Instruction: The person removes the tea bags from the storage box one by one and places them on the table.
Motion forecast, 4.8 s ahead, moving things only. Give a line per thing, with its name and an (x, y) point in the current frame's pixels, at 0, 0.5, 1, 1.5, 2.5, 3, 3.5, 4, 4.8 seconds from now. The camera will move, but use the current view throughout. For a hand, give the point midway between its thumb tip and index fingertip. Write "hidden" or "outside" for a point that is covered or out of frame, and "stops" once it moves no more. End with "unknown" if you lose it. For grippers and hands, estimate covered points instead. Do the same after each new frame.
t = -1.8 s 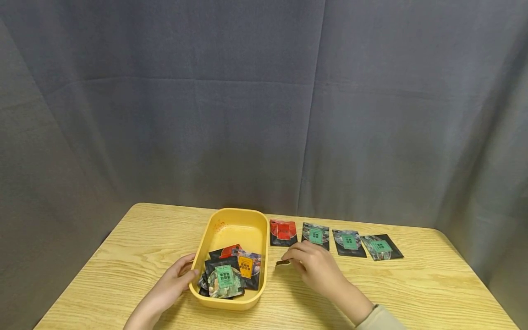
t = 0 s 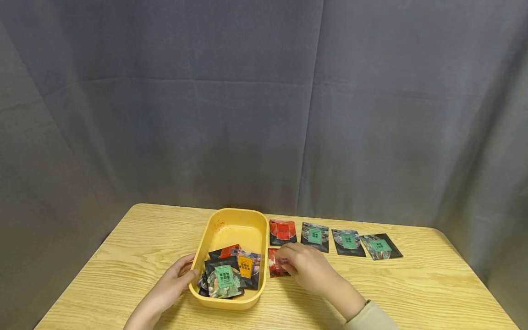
green and black tea bag: (224, 278) (224, 278) (224, 278) (222, 279) (223, 279) (226, 280) (227, 282) (240, 268) (284, 248)
right hand: (279, 255) (263, 253) (237, 262) (224, 269) (222, 268) (224, 264) (230, 270) (246, 253) (292, 240)

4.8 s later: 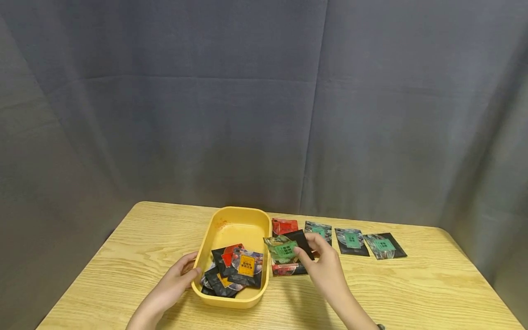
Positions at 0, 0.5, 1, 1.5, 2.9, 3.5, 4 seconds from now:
green and black tea bag: (287, 247) (317, 250) (329, 254) (328, 260) (320, 267) (325, 267) (325, 267)
right hand: (295, 239) (325, 241) (335, 244) (334, 247) (321, 255) (298, 255) (271, 257)

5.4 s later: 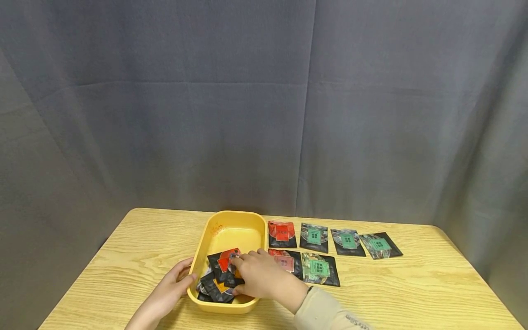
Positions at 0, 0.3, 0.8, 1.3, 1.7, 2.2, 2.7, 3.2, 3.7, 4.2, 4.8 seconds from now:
dark tea bag with orange label: (235, 274) (235, 274) (236, 273) (231, 272) (239, 278) (254, 281) (278, 276) (302, 272) (323, 266) (344, 261) (352, 265)
right hand: (234, 271) (236, 271) (239, 261) (233, 260) (240, 268) (258, 268) (282, 266) (304, 264) (328, 260) (344, 254) (351, 258)

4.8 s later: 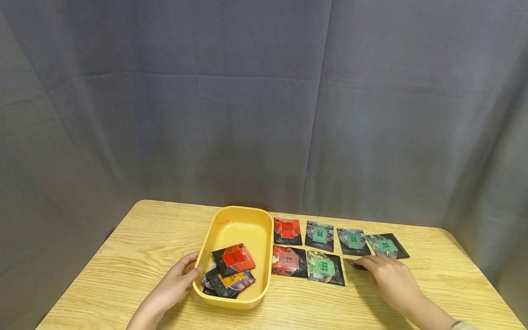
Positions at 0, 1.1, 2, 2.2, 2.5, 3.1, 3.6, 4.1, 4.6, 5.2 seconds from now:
dark tea bag with orange label: (360, 265) (360, 272) (369, 271) stops
right hand: (357, 258) (352, 277) (325, 273) (314, 265) (302, 263) (273, 256) (258, 255) (241, 258) (232, 264) (233, 264)

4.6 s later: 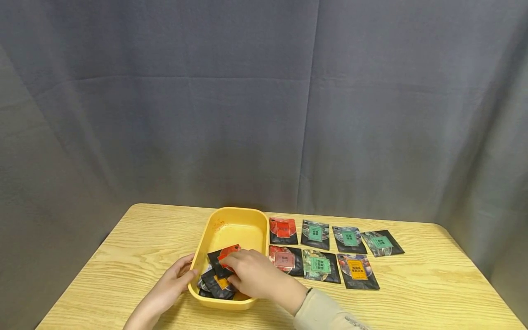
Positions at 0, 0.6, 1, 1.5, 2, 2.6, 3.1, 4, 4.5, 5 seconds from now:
bright red and black tea bag: (225, 258) (224, 259) (224, 259) (226, 262) (225, 265) (224, 270) (248, 268) (298, 269) (331, 273) (357, 272)
right hand: (228, 265) (229, 265) (229, 263) (233, 255) (233, 253) (237, 258) (260, 258) (307, 262) (336, 266) (361, 266)

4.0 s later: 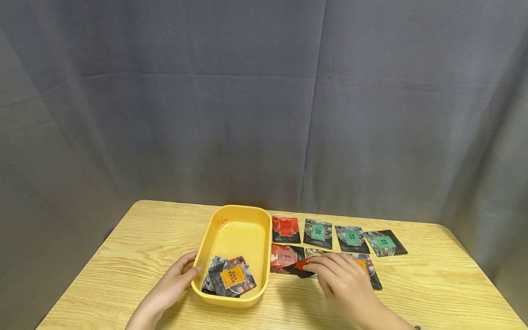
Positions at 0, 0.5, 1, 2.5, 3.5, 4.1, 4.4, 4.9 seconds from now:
bright red and black tea bag: (301, 268) (333, 272) (359, 272) (396, 272) stops
right hand: (310, 261) (339, 266) (364, 266) (393, 268) (390, 273) (389, 276) (386, 273) (360, 272)

